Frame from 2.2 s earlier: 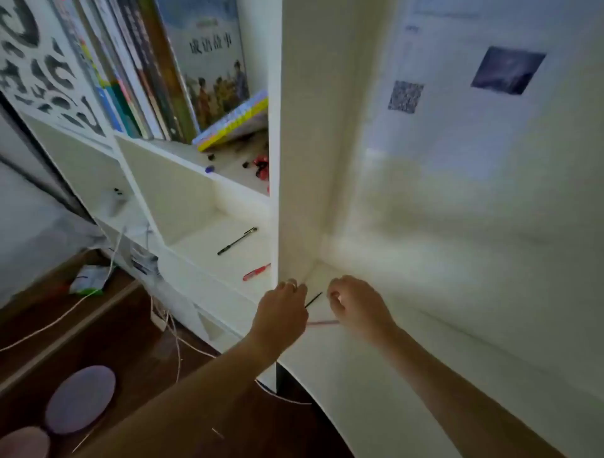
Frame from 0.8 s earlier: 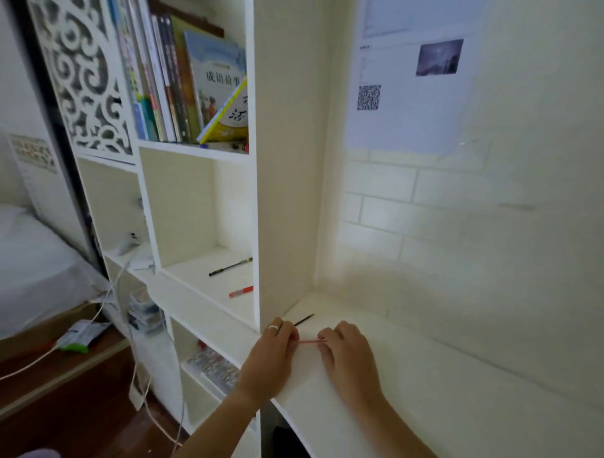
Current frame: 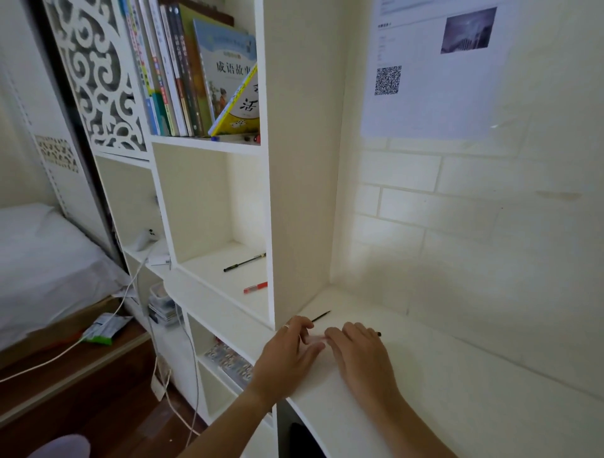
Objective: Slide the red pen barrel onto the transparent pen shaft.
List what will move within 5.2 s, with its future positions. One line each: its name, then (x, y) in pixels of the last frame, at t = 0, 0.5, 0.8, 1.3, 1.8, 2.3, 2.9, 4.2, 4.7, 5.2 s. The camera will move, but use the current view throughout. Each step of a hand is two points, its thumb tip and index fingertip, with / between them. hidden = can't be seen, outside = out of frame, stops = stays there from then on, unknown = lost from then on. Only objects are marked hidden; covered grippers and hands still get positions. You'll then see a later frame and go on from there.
transparent pen shaft: (318, 337) (325, 344) (323, 339) (321, 344) (318, 341) (319, 340) (318, 340) (327, 333) (324, 326) (328, 328)
small black pen end cap: hidden hidden hidden hidden hidden hidden hidden (347, 335) (344, 318) (340, 326)
clear pen cap: hidden hidden (334, 341) (330, 345) (355, 328) (373, 314) (367, 307) hidden hidden hidden
left hand: (321, 342)/(313, 328) (319, 340)/(327, 312) (318, 335)/(316, 334) (327, 341)/(305, 352) (328, 341)/(296, 358) (327, 338)/(299, 356) (327, 340)/(298, 354) (323, 338)/(323, 318) (308, 329)/(310, 331) (310, 336)/(320, 328)
right hand: (334, 346)/(331, 344) (322, 345)/(322, 331) (331, 340)/(327, 337) (331, 341)/(327, 343) (356, 331)/(351, 321) (365, 309)/(362, 311) (364, 308)/(362, 310) (326, 335)/(320, 332) (343, 322)/(343, 321) (343, 325)/(340, 334)

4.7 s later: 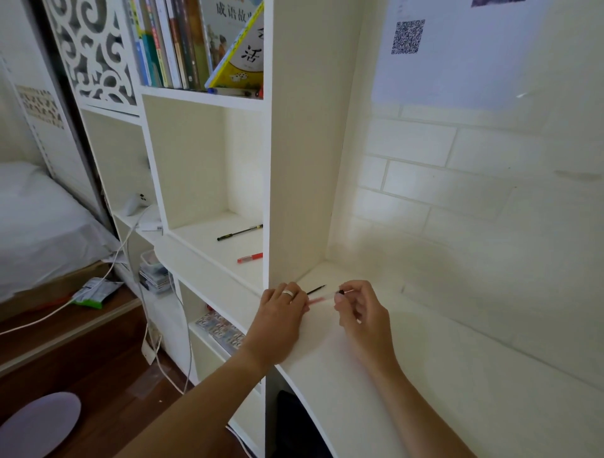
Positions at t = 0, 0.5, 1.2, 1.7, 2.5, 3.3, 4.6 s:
small black pen end cap: (341, 292) (335, 300) (331, 310) (328, 304) (329, 307) (335, 305) hidden
left hand: (302, 302)/(304, 304) (304, 309)/(314, 301) (299, 315)/(311, 313) (293, 317)/(307, 312) (296, 314)/(308, 313) (297, 314)/(310, 312) (297, 309)/(308, 311)
right hand: (339, 296)/(340, 295) (338, 299)/(335, 308) (335, 298)/(340, 321) (335, 303)/(332, 308) (334, 304)/(331, 312) (340, 303)/(335, 305) (368, 288)/(370, 281)

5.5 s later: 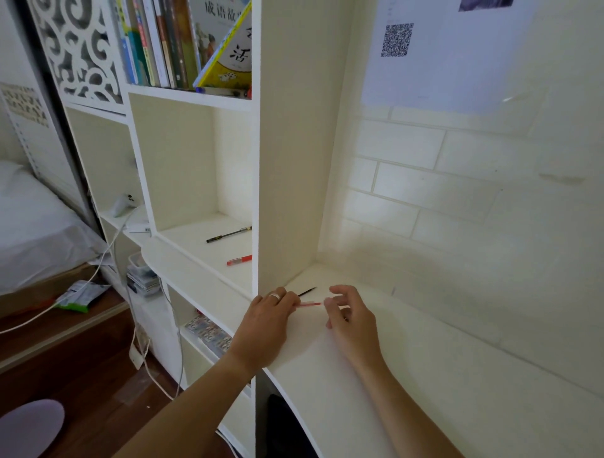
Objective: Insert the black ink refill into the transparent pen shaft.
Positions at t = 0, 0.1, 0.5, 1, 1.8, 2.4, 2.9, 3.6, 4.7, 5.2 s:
red ink refill: (310, 304) (310, 304) (378, 281) (379, 295) (371, 304) stops
black ink refill: (305, 293) (305, 293) (305, 293) (305, 293) (291, 304) (322, 297) (330, 304) (332, 301) (326, 297) (312, 301)
left hand: (284, 307)/(296, 306) (285, 306)/(296, 306) (284, 304)/(293, 308) (289, 301)/(294, 307) (278, 297)/(284, 299) (280, 296)/(284, 303) (277, 302)/(289, 304) (276, 304)/(289, 302) stops
right hand: (330, 299)/(329, 293) (325, 304)/(320, 301) (397, 290)/(391, 288) (401, 309)/(398, 306) (300, 297)/(295, 299) (344, 314)/(322, 299) (344, 321)/(329, 307) (338, 306)/(331, 302) (341, 297)/(338, 296) (332, 292)/(329, 290)

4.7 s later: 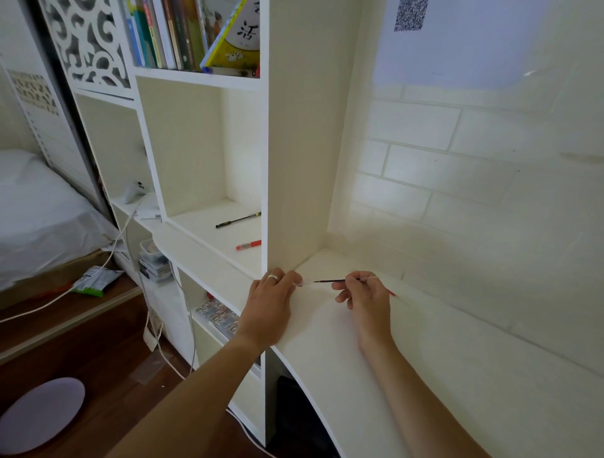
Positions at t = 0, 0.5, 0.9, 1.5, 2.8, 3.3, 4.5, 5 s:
black ink refill: (335, 280) (321, 284) (306, 285) hidden hidden hidden hidden hidden
small black pen end cap: (365, 281) (365, 281) (365, 281) (365, 281) (319, 285) (318, 285) stops
right hand: (350, 280)/(347, 280) (341, 276)/(338, 274) (339, 279)/(338, 278) (331, 286)/(329, 287) (321, 289)/(315, 283) (324, 287)/(316, 283) (321, 282)/(318, 285) (324, 281)/(323, 299)

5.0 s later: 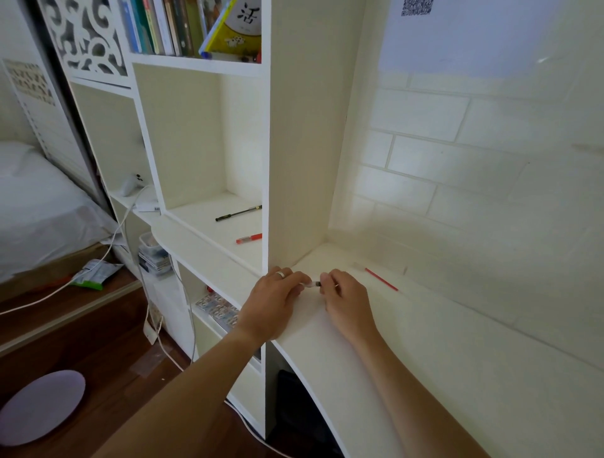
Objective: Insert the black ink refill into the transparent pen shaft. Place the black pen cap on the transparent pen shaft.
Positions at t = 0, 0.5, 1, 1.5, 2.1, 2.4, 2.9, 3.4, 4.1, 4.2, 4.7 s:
transparent pen shaft: (310, 284) (310, 285) (309, 285) (309, 284) (309, 289) (308, 284) (310, 288) (312, 286) (298, 270) stops
small black pen end cap: (318, 283) (317, 284) (318, 284) (318, 283) (317, 289) (318, 284) (325, 292) (322, 286) (273, 263) (269, 263) (265, 262)
left hand: (297, 283)/(309, 282) (297, 283)/(309, 281) (297, 283)/(308, 280) (298, 284)/(306, 279) (296, 290)/(301, 290) (298, 285)/(307, 282) (303, 294)/(315, 285) (293, 294)/(314, 283) (298, 272)/(295, 267) (297, 269)/(293, 266) (290, 268)/(287, 267)
right hand: (326, 276)/(324, 293) (324, 278)/(321, 292) (325, 278)/(326, 298) (323, 279)/(323, 298) (323, 278)/(323, 301) (342, 263)/(339, 281) (355, 273)/(354, 274) (338, 279)/(329, 275) (345, 283)/(338, 276) (343, 282)/(337, 276) (340, 279)/(335, 275)

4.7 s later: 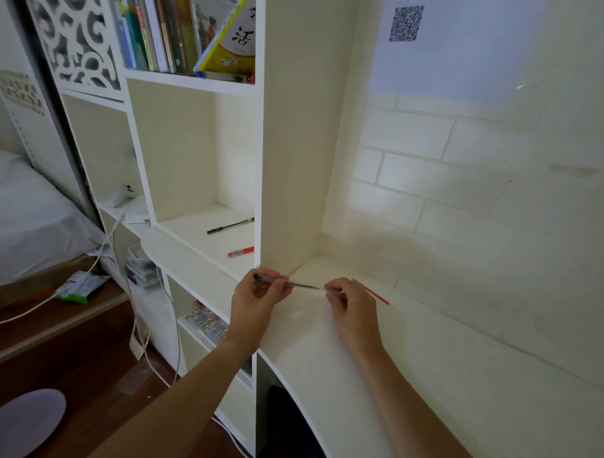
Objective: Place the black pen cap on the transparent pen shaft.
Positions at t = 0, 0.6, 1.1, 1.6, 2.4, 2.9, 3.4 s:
transparent pen shaft: (286, 283) (295, 286) (303, 287) (305, 292) (309, 294) (316, 305) (314, 304)
black ink refill: (296, 284) (302, 287) (309, 288) (309, 292) (311, 294) (317, 305) (314, 304)
small black pen end cap: (257, 277) (261, 278) (268, 283) (270, 291) (272, 293) hidden hidden
clear pen cap: (334, 291) (332, 292) (336, 289) (336, 294) (337, 296) (339, 304) (337, 304)
left hand: (282, 282)/(279, 281) (286, 285)/(283, 283) (290, 287)/(288, 285) (290, 293)/(293, 288) (292, 294)/(297, 291) (300, 299)/(302, 300) (297, 297)/(299, 296)
right hand: (332, 293)/(327, 289) (331, 294)/(326, 288) (335, 291)/(328, 286) (341, 289)/(337, 293) (342, 292)/(334, 296) (336, 304)/(330, 304) (332, 302)/(327, 303)

